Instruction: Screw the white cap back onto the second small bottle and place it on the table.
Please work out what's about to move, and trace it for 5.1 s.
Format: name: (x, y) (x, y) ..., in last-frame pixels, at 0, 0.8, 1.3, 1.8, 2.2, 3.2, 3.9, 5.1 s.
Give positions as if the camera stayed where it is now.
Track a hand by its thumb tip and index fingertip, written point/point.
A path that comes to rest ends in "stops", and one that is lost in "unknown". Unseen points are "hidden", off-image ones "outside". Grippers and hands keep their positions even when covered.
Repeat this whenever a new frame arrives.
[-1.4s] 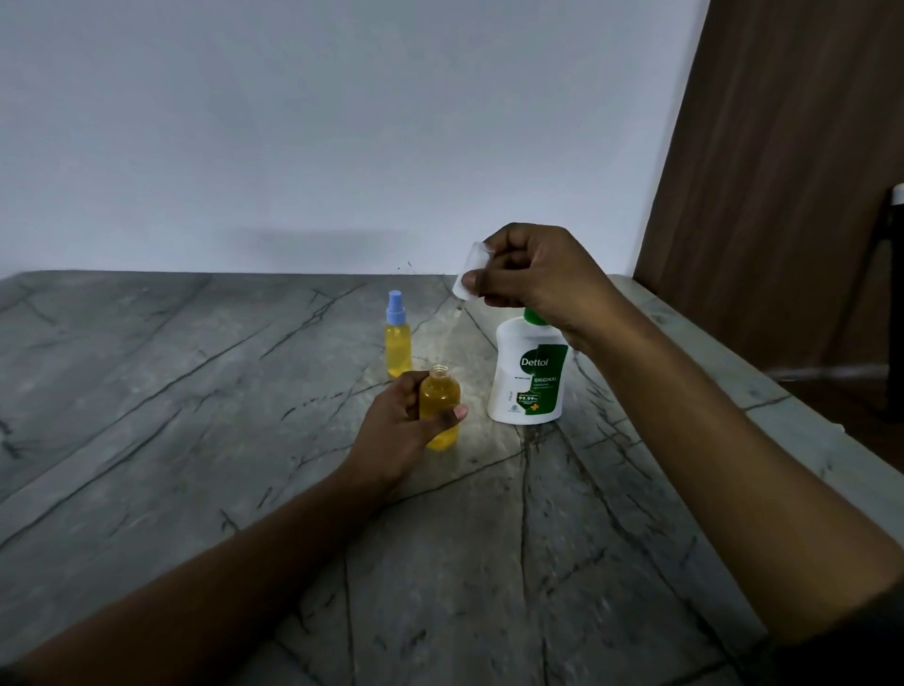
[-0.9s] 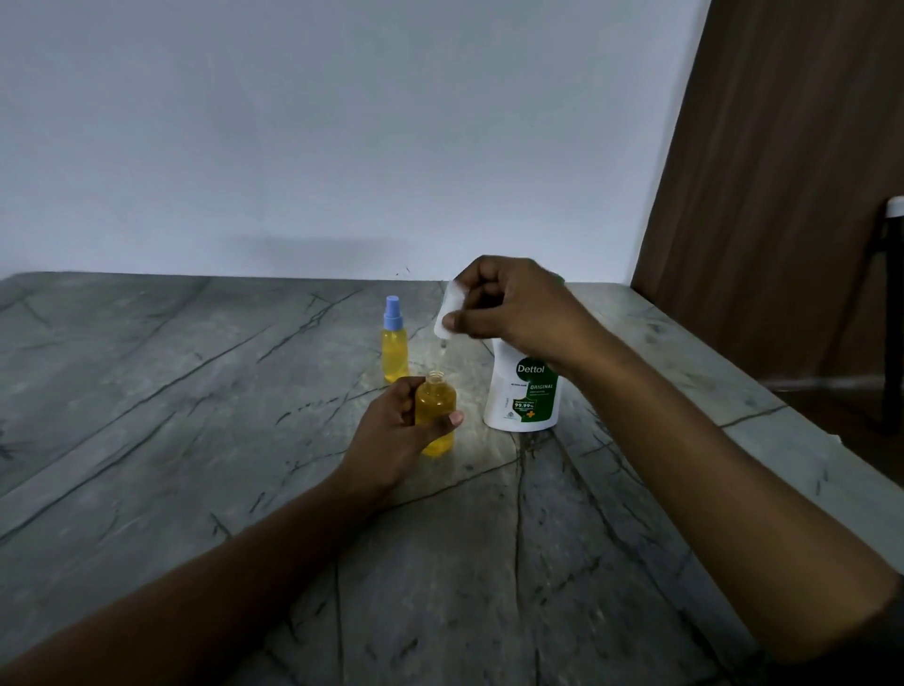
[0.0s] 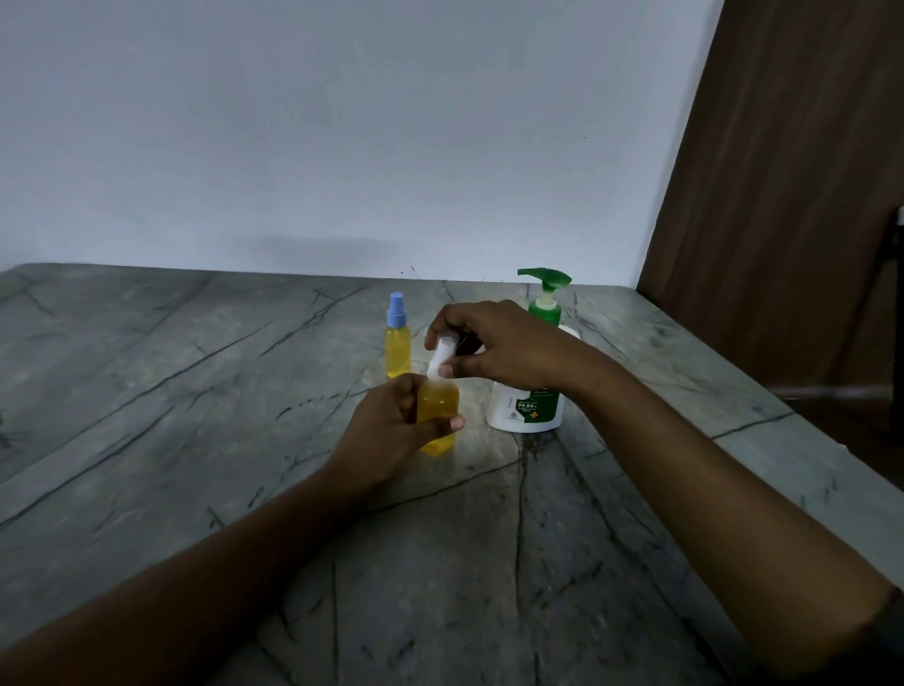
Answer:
white spray cap with tube: (442, 358) (439, 363) (440, 361) (441, 361) (440, 366) (440, 362) (443, 361) (346, 331)
wider small bottle of yellow liquid: (438, 416) (437, 418) (436, 419) (437, 419) (438, 419) (438, 419) (440, 419) (350, 386)
left hand: (463, 417)/(445, 388) (445, 434)/(445, 392) (452, 437)/(446, 389) (447, 435)/(443, 390) (454, 438)/(446, 391) (448, 435)/(443, 387) (461, 428)/(446, 390) (377, 382)/(348, 353)
right hand: (435, 371)/(425, 344) (438, 386)/(426, 355) (440, 364)/(431, 330) (406, 377)/(445, 361) (438, 390)/(416, 349) (421, 389)/(436, 367) (416, 376)/(440, 363) (393, 377)/(406, 354)

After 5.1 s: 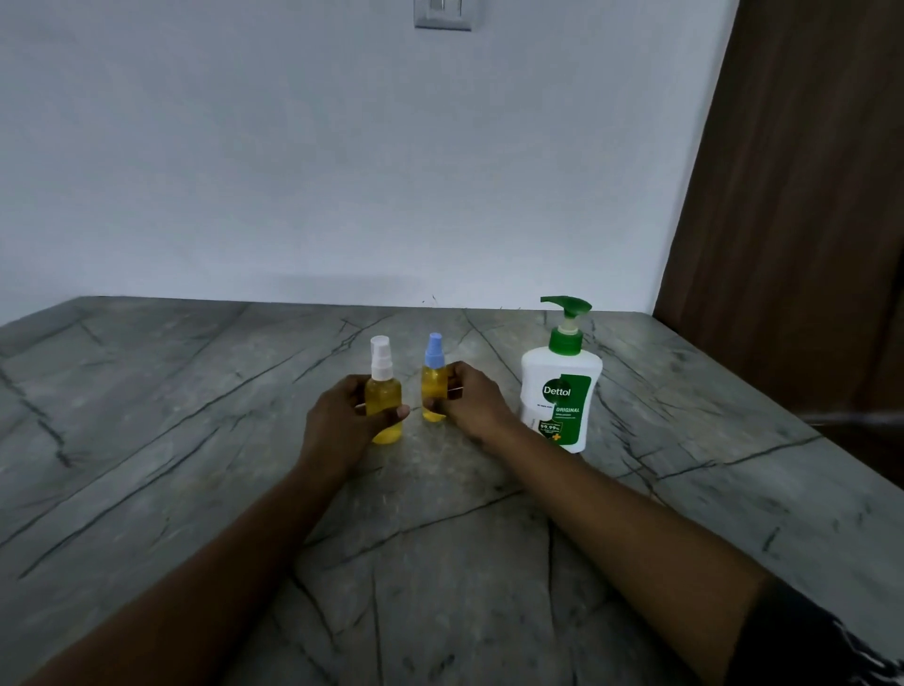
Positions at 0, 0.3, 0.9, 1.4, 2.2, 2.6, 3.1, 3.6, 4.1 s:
white spray cap with tube: (381, 358) (401, 360) (412, 352) (416, 331) stops
wider small bottle of yellow liquid: (384, 410) (402, 409) (413, 401) (416, 377) stops
slim yellow spray bottle with blue cap: (434, 383) (447, 395) (444, 389) (444, 365) stops
white and green Dettol pump bottle: (558, 396) (558, 396) (558, 396) (558, 396) (558, 396) (558, 396) (549, 393) (513, 362) (504, 353)
left hand: (410, 406)/(381, 379) (430, 410)/(400, 376) (419, 412)/(405, 381) (424, 385)/(406, 359) (446, 425)/(424, 397) (477, 468)/(447, 427) (478, 470)/(444, 426) (467, 451)/(436, 412) (464, 449)/(433, 412)
right hand: (424, 401)/(434, 379) (437, 417)/(444, 391) (437, 407)/(444, 382) (439, 383)/(445, 361) (444, 426)/(454, 370) (573, 482)/(569, 457) (534, 428)/(539, 386) (502, 391)/(506, 364) (495, 383)/(496, 358)

